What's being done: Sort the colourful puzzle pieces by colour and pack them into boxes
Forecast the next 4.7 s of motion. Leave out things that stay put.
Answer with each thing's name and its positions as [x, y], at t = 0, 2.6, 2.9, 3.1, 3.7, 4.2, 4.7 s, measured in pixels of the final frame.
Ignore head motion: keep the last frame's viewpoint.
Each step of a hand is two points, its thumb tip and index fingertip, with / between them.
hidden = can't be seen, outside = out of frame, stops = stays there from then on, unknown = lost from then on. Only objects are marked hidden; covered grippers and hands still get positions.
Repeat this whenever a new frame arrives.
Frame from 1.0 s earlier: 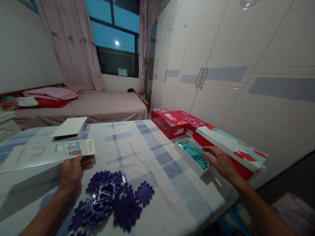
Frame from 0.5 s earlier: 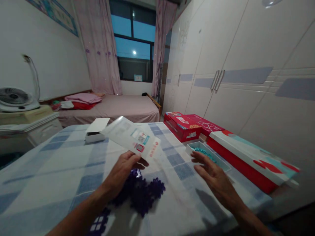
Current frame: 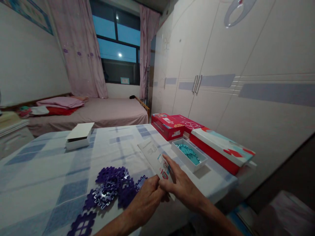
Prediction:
white printed paper envelope: [157, 164] hidden [176, 143] [176, 143] [176, 143] [176, 143] [193, 145]
small white cardboard box: [79, 142] [95, 138] [117, 148] [128, 147] [131, 149] stops
plain white card: [81, 130] [93, 129] [114, 137] [127, 138] [131, 137] [136, 139] [85, 142]
left hand: [167, 186]/[172, 194] [99, 145]/[102, 142] [128, 150]/[128, 145] [138, 153]/[138, 149] [142, 141]/[129, 135] [137, 139]/[136, 130] [80, 143]/[79, 141]

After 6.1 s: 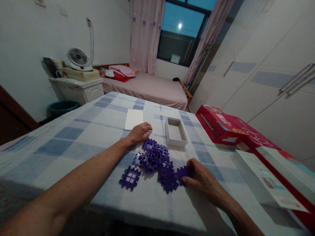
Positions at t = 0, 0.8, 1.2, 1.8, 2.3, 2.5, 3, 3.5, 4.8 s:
purple puzzle piece: [184, 175] [173, 137] [173, 137] hidden hidden hidden hidden hidden hidden
bunch of purple puzzle pieces: [162, 153] [162, 153] [163, 152] [175, 140] [173, 133] [173, 133] [173, 133] hidden hidden
purple puzzle piece: [150, 146] [150, 146] [150, 146] [150, 146] [150, 146] [150, 146] [152, 144] [175, 132] hidden
bunch of purple puzzle pieces: [168, 178] [168, 178] [168, 178] [168, 178] [168, 178] [168, 178] [168, 178] [168, 178] [186, 137]
right hand: [186, 177]/[187, 172] [154, 161]/[157, 144] [160, 156]/[160, 144] [176, 140]/[177, 132] [177, 128]/[177, 122] [154, 146]/[154, 139] [155, 148]/[153, 142] [182, 131]/[182, 126] [182, 139]/[183, 133]

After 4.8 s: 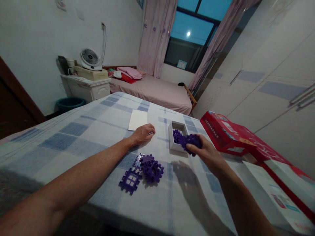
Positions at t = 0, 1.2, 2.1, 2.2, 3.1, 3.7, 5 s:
bunch of purple puzzle pieces: [191, 142] [179, 136] [179, 136] [179, 136] hidden hidden hidden
bunch of purple puzzle pieces: [152, 168] [152, 166] [156, 157] [166, 147] [180, 134] stops
right hand: [186, 144]/[188, 138] [153, 179]/[152, 161] [157, 162]/[159, 154] [166, 152]/[169, 144] [182, 127]/[187, 124] [180, 131]/[179, 127] [181, 132]/[179, 131]

